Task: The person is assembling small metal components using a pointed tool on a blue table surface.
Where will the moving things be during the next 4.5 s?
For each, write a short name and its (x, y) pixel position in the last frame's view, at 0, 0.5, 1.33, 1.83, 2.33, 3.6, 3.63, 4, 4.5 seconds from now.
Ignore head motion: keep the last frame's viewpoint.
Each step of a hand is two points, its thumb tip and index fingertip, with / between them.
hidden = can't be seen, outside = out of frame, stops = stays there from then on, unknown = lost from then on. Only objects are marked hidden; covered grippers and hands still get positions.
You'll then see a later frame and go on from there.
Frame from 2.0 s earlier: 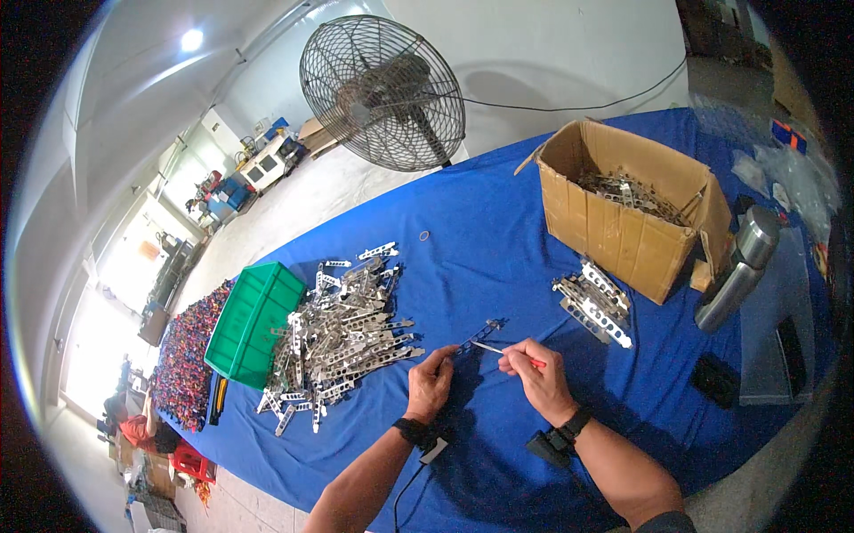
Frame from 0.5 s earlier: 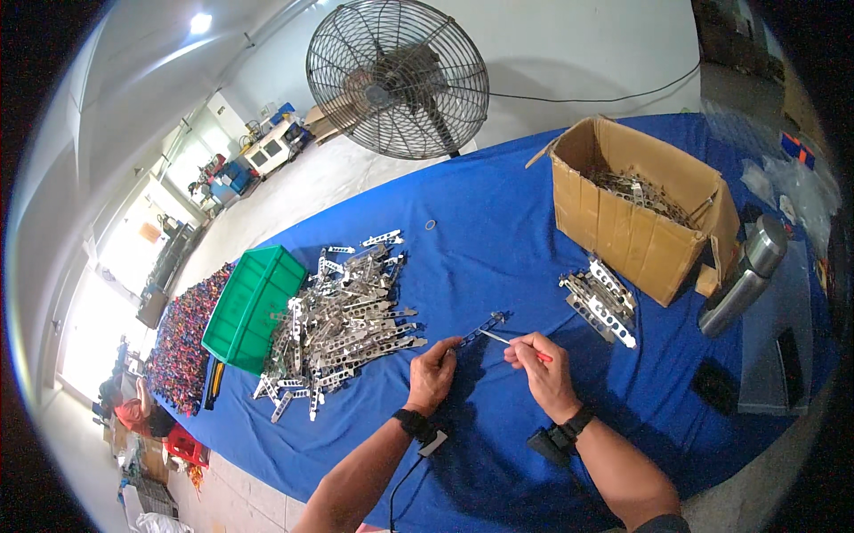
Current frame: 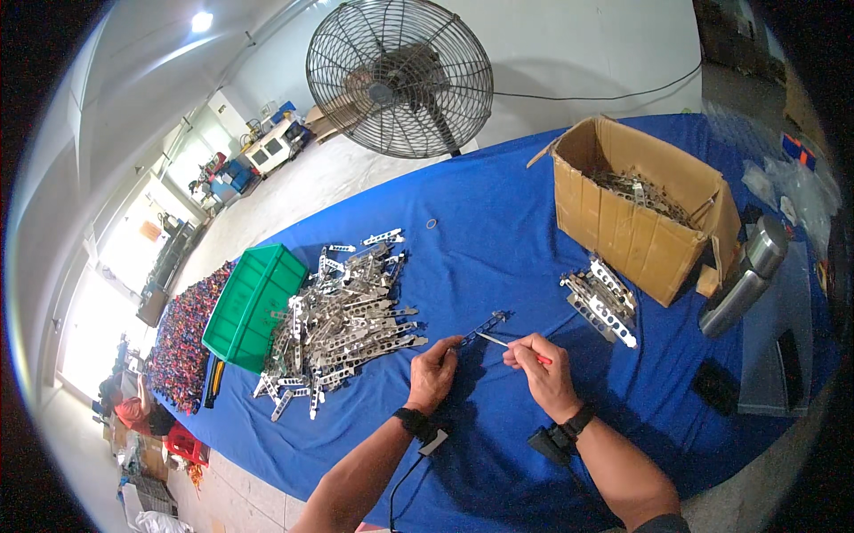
right hand: (519, 345)/(511, 349) (524, 345)/(515, 350) (518, 347)/(510, 351) (516, 349)/(508, 353) (518, 347)/(508, 351) (522, 350)/(511, 354) (521, 352)/(511, 355) (508, 358)/(501, 358) (513, 355)/(504, 357)

